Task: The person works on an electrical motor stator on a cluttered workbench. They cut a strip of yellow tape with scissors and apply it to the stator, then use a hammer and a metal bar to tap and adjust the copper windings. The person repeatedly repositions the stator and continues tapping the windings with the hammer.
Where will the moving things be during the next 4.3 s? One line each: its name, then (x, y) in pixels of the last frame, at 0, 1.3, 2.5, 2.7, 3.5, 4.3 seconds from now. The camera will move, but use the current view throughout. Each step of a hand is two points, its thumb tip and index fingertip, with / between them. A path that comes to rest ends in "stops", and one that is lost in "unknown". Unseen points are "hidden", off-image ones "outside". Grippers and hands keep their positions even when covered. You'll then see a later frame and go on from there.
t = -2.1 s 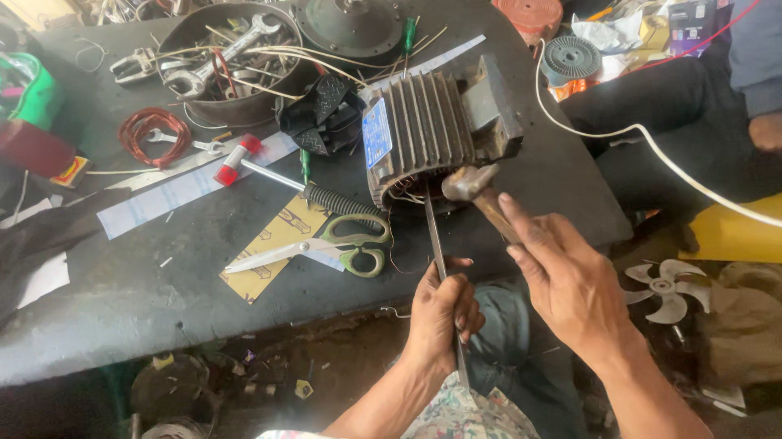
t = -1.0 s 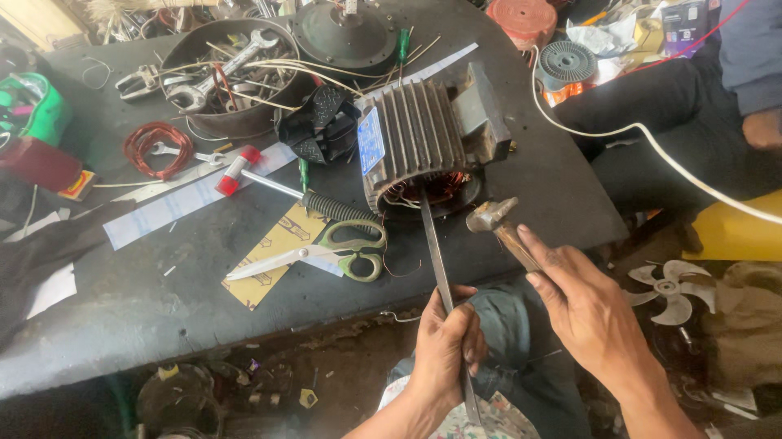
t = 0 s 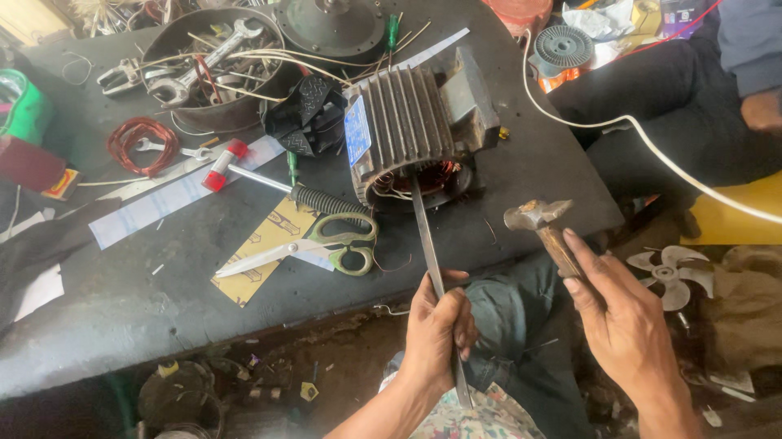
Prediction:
wooden-handled hammer: (562, 256) (478, 223) (572, 187) stops
flat steel bar: (439, 287) (429, 291) (233, 234) (217, 244) stops
finned motor stator: (412, 129) (412, 129) (412, 129) (412, 129) (412, 129) (430, 124)
yellow-handled screwdriver: (503, 133) (503, 133) (518, 116) (520, 113) (436, 188) (418, 188)
green-handled scissors: (308, 248) (308, 248) (308, 248) (308, 248) (314, 210) (300, 206)
left hand: (462, 292)/(461, 278) (453, 302)/(454, 289) (237, 269)/(196, 219) (337, 262)/(290, 190) (346, 209)/(323, 161) (444, 166)/(458, 54)
right hand: (566, 281)/(569, 231) (490, 248)/(478, 193) (501, 134)/(497, 105) (527, 131)/(528, 108) (434, 212)/(432, 182) (426, 219)/(423, 182)

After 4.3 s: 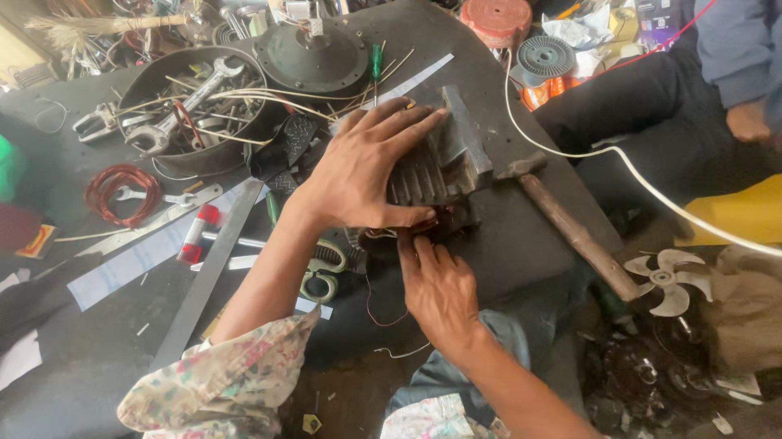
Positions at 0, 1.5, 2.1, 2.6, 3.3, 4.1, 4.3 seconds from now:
finned motor stator: (413, 168) (418, 152) (414, 147) (414, 155) (414, 166) (423, 166) (424, 179)
yellow-handled screwdriver: (404, 238) (406, 213) (407, 201) (403, 197) (401, 206) (432, 265) (533, 235)
left hand: (428, 220)/(436, 106) (436, 168)/(404, 48) (424, 144)/(396, 29) (420, 152)/(385, 28) (423, 162)/(386, 28) (432, 193)/(409, 53) (429, 220)/(428, 89)
right hand: (415, 266)/(410, 227) (415, 237)/(419, 217) (410, 221)/(412, 202) (406, 233)/(410, 207) (407, 234)/(411, 204) (451, 300)/(452, 258) (532, 280)/(523, 250)

